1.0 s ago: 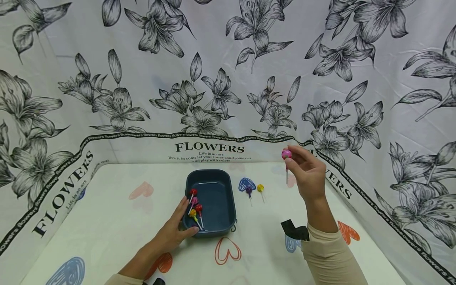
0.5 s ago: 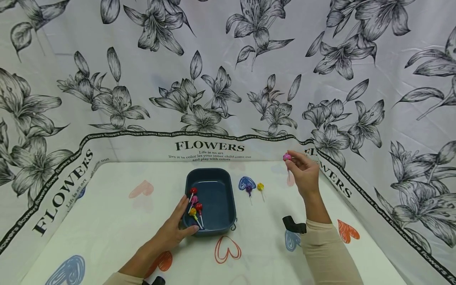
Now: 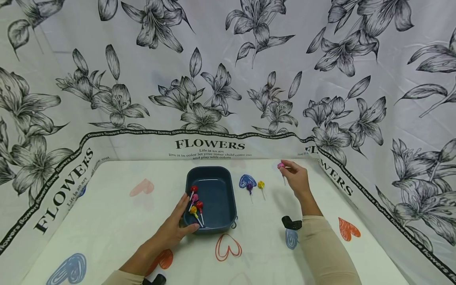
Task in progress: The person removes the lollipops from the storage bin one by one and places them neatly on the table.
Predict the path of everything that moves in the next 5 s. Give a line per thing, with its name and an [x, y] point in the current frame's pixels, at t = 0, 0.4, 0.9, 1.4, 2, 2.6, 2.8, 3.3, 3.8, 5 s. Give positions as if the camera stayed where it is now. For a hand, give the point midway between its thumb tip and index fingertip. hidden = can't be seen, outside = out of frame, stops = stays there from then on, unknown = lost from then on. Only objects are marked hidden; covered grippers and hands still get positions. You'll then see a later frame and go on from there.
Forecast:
pink lollipop: [281, 167] [276, 174] [274, 178] [273, 182] stops
right hand: [276, 165] [271, 171] [271, 176] [270, 179] [269, 181] [276, 173] [279, 169] [285, 159] [286, 153] [226, 150]

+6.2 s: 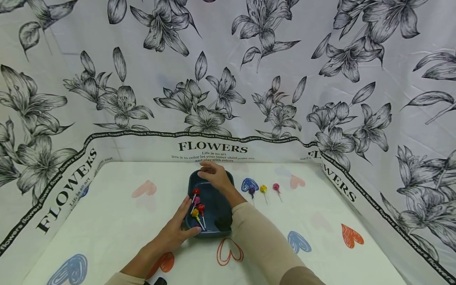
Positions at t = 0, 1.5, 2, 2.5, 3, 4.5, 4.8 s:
red lollipop: [196, 192] [195, 193] [197, 190] [199, 184] [201, 176] [265, 172] [286, 170]
right hand: [194, 169] [189, 189] [189, 188] [191, 183] [193, 172] [262, 171] [283, 171]

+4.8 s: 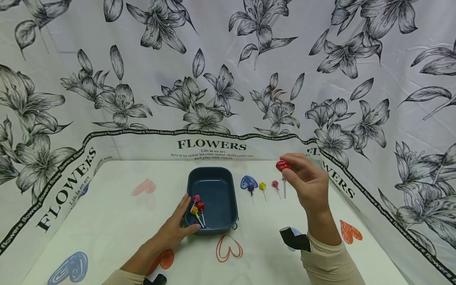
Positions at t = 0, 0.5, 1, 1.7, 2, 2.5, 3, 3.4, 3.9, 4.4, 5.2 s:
red lollipop: [283, 167] [295, 163] [293, 167] [286, 176] [284, 181] [284, 183] stops
right hand: [280, 168] [291, 162] [289, 165] [283, 174] [281, 178] [280, 181] [281, 181] [286, 177] [292, 161] [295, 146] [264, 155]

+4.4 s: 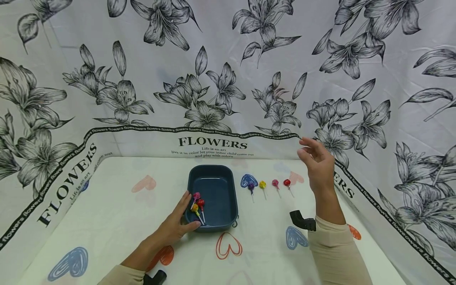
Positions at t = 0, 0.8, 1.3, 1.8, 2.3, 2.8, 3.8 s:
red lollipop: [201, 204] [201, 204] [201, 204] [201, 204] [201, 204] [200, 202] [217, 179]
right hand: [297, 145] [267, 154] [231, 164] [207, 176] [193, 192] [191, 204] [210, 177]

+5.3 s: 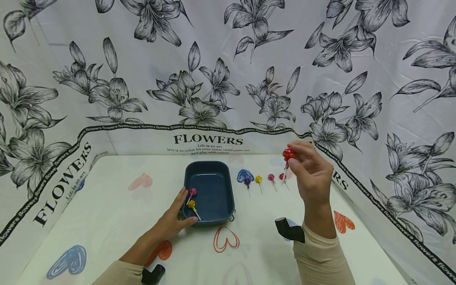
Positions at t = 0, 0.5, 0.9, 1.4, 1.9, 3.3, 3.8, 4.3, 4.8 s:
red lollipop: [289, 156] [279, 166] [267, 178] [257, 191] [254, 197] [253, 203] stops
right hand: [286, 155] [276, 166] [263, 176] [251, 189] [249, 196] [257, 184] [290, 161] [277, 156] [225, 157]

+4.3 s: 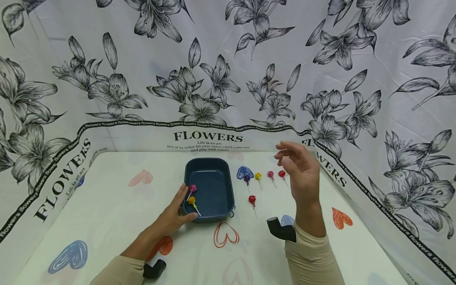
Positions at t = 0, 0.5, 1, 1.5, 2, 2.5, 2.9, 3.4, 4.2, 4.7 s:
pink lollipop: [192, 189] [192, 189] [192, 189] [192, 189] [193, 189] [193, 187] [195, 184] [206, 168] [249, 153] [271, 157]
right hand: [278, 153] [226, 154] [199, 164] [185, 175] [184, 184] [184, 187] [187, 182] [199, 164] [245, 149] [268, 153]

